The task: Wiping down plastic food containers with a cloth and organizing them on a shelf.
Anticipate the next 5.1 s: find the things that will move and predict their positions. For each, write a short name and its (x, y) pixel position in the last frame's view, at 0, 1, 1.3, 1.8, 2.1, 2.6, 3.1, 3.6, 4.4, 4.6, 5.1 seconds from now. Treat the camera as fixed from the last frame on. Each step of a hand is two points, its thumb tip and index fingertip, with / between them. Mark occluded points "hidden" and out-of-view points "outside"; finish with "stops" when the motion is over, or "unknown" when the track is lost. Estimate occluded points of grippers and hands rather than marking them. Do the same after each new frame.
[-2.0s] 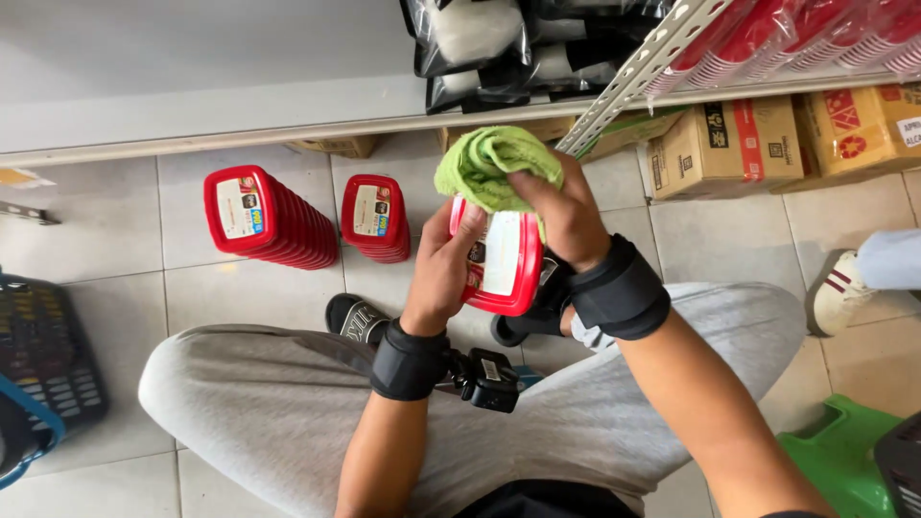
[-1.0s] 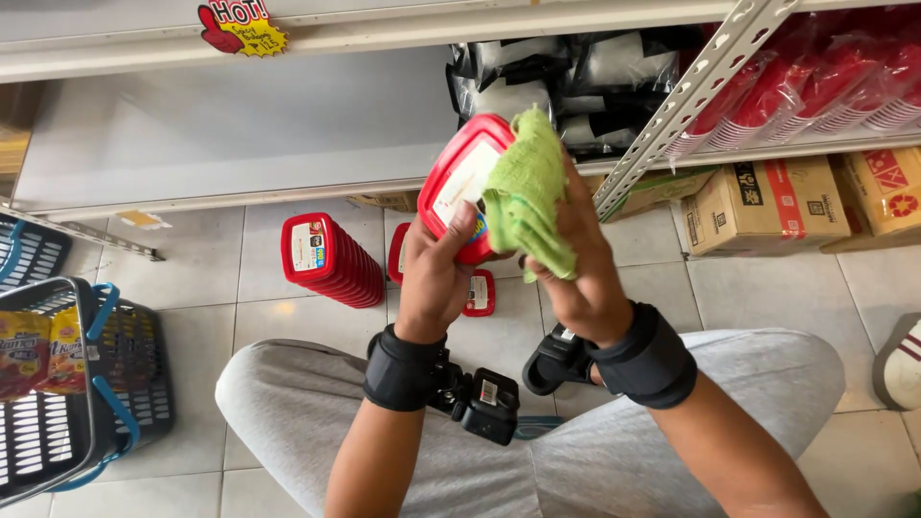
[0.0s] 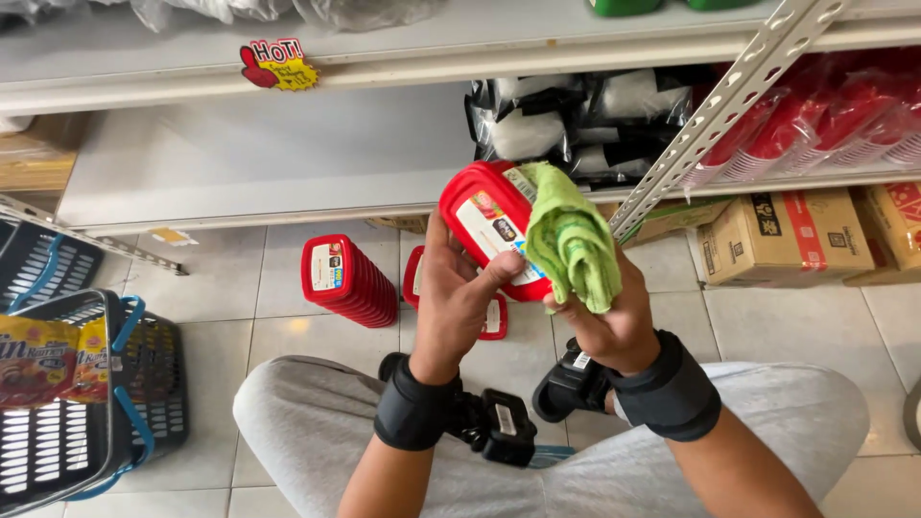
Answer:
green cloth: (570, 237) outside outside (636, 100) (521, 271) (518, 361) (518, 374) (496, 285) (497, 268) (455, 285) (431, 290)
red plastic food container: (497, 230) outside outside hidden hidden hidden hidden hidden hidden hidden hidden
red plastic food container: (491, 317) (491, 317) (491, 317) (491, 317) (491, 317) (487, 300) (482, 284) (466, 252) (314, 275) (269, 263) (383, 256)
left hand: (516, 251)/(483, 190) outside outside (561, 11)/outside (517, 292)/(517, 293) (499, 371)/(473, 342) (499, 356)/(471, 324) (477, 292)/(500, 289) (483, 269)/(522, 270) (417, 248)/(472, 241) (402, 275)/(447, 252)
right hand: (547, 296)/(566, 227) outside outside (637, 123)/(636, 86) (524, 280)/(525, 268) (517, 356)/(522, 351) (520, 367)/(522, 363) (497, 303)/(492, 279) (501, 285)/(495, 251) (460, 331)/(467, 281) (433, 356)/(423, 302)

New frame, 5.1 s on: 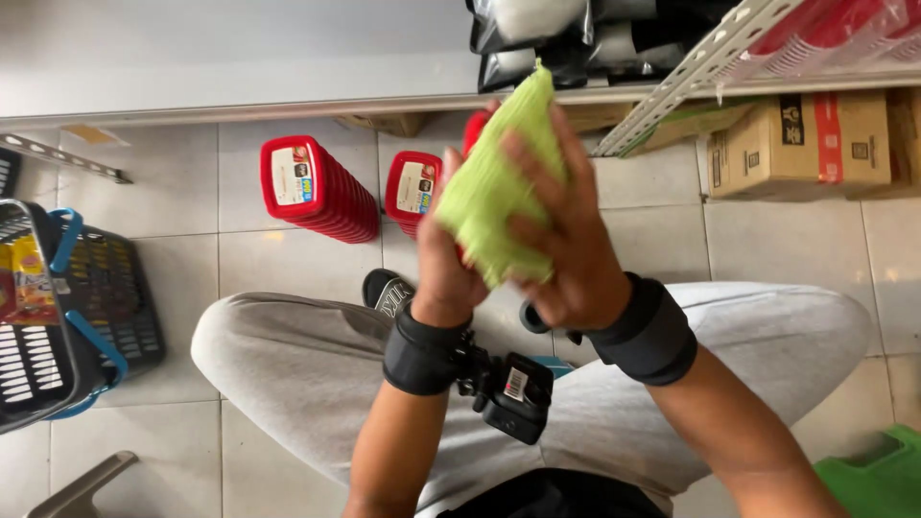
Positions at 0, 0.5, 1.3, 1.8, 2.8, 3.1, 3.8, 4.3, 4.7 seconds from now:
green cloth: (504, 184) (527, 148) (526, 216) (502, 283) (600, 150) (549, 124) (577, 196) (544, 152) (627, 125)
red plastic food container: (478, 132) (574, 196) (523, 179) (569, 184) hidden (628, 221) (612, 168) (580, 167) (641, 198)
left hand: (442, 159)/(499, 124) (491, 184)/(524, 145) (450, 192)/(487, 176) (468, 211)/(482, 196) (483, 200)/(494, 200) (560, 210)/(506, 160) (555, 161)/(528, 145) (514, 147)/(533, 139) (506, 186)/(544, 171)
right hand: (504, 275)/(496, 203) (554, 192)/(528, 114) (533, 313)/(538, 189) (513, 315)/(508, 264) (575, 215)/(575, 147) (529, 160)/(532, 121) (568, 171)/(570, 176) (544, 172)/(534, 153) (672, 116)/(617, 98)

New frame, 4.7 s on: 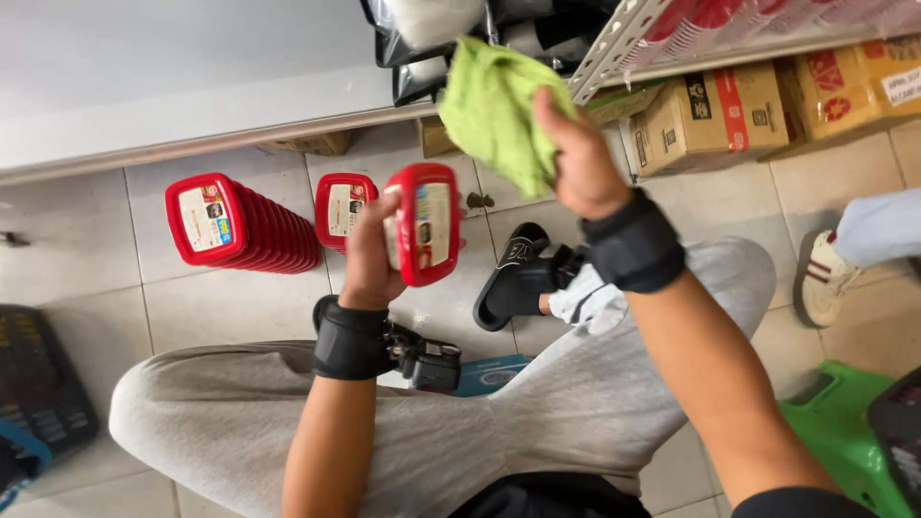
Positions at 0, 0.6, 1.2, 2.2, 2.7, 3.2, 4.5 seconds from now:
green cloth: (501, 112) (520, 188) (435, 194) (547, 157) (456, 256) (525, 158) (486, 222)
red plastic food container: (424, 223) (437, 283) (429, 281) (409, 261) (436, 255) (460, 250) (455, 270)
left hand: (393, 190)/(434, 168) (410, 254)/(476, 206) (467, 312)/(443, 232) (341, 214)/(406, 195) (448, 243)/(467, 228) (383, 227)/(464, 203) (394, 247)/(434, 227)
right hand: (539, 99)/(488, 86) (558, 141)/(508, 143) (440, 191)/(423, 152) (536, 202)/(538, 129) (459, 286)/(432, 251) (518, 189)/(510, 174) (540, 259)/(533, 212)

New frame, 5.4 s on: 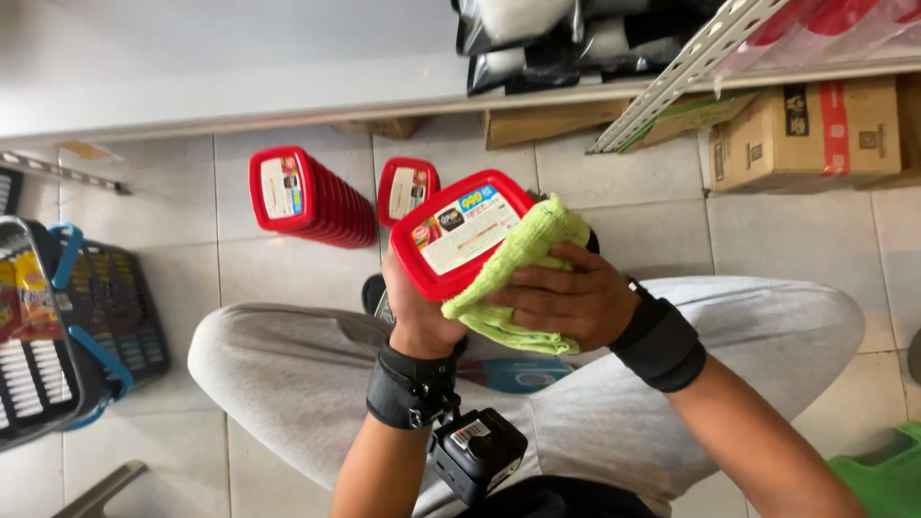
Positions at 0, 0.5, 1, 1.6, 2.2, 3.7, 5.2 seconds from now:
green cloth: (521, 273) (575, 320) hidden hidden hidden (456, 258) (646, 209)
red plastic food container: (463, 233) (451, 274) hidden hidden hidden hidden hidden
left hand: (405, 223)/(463, 200) (410, 182)/(463, 205) unknown
right hand: (522, 325)/(509, 322) (575, 346)/(593, 273) unknown

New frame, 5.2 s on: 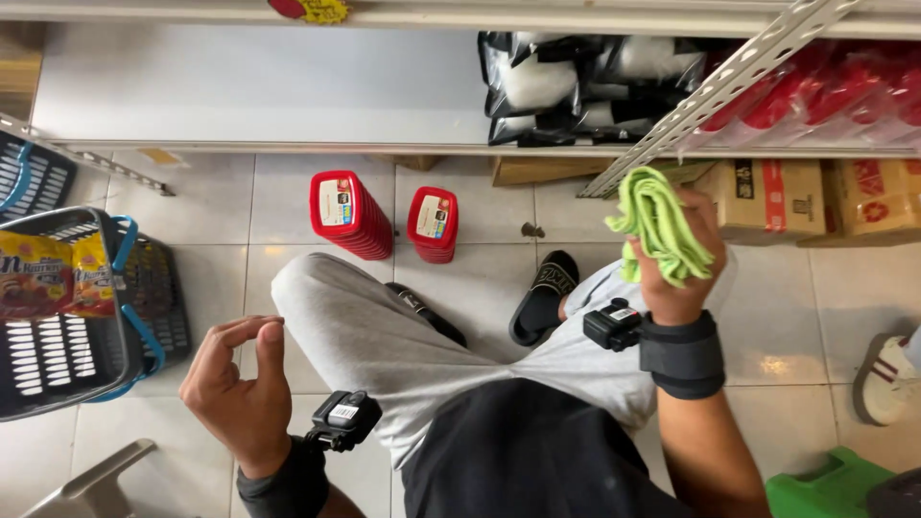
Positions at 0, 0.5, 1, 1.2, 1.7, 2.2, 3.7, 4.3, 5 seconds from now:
green cloth: (658, 226) (673, 220) (633, 218) (634, 218) (625, 206) (502, 283) (511, 154) (544, 173) (530, 185)
red plastic food container: (433, 216) (433, 216) (448, 199) (447, 201) (453, 201) (542, 208) (502, 241) (540, 240) (520, 256)
left hand: (271, 316)/(268, 325) (328, 267)/(324, 279) (471, 217)/(435, 178) (469, 231)/(433, 185) (457, 217)/(434, 184) (466, 230)/(537, 237) (448, 298)/(466, 176) outside outside
right hand: (633, 226)/(651, 200) (640, 216)/(663, 198) (610, 219)/(625, 195) (609, 221)/(624, 197) (608, 211)/(620, 181) (505, 312)/(508, 302) (496, 287)/(488, 166) (563, 240)/(524, 187) (549, 254)/(519, 214)

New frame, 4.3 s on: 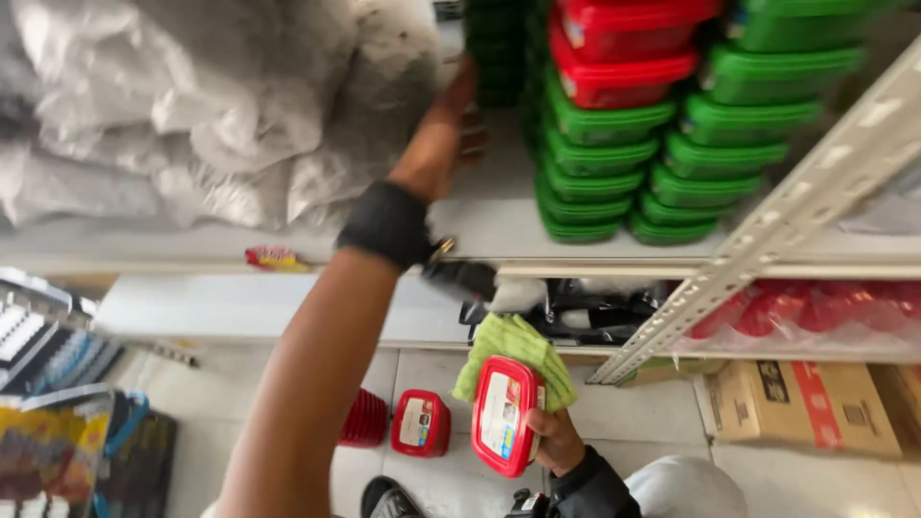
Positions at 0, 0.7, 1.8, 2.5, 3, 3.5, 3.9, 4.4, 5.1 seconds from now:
green cloth: (518, 355) (518, 363) (537, 363) (536, 355) (536, 351) (547, 344) (548, 348) (545, 354) (552, 354)
red plastic food container: (505, 414) (502, 428) (533, 422) (520, 418) (520, 413) (534, 406) stops
left hand: (459, 71)/(480, 85) (544, 53)/(542, 42) (499, 361)/(484, 327) (533, 225)/(535, 219) (534, 220)/(524, 227) (520, 215)/(509, 222) (514, 213)/(508, 217) (519, 215)/(511, 215) (560, 261)/(567, 248)
right hand: (531, 415)/(508, 366) (533, 428)/(513, 388) (537, 422)/(518, 363) (544, 413)/(524, 363) (545, 409)/(528, 360) (557, 402)/(538, 346) (559, 405)/(539, 351) (554, 409)/(534, 357) (563, 406)/(544, 366)

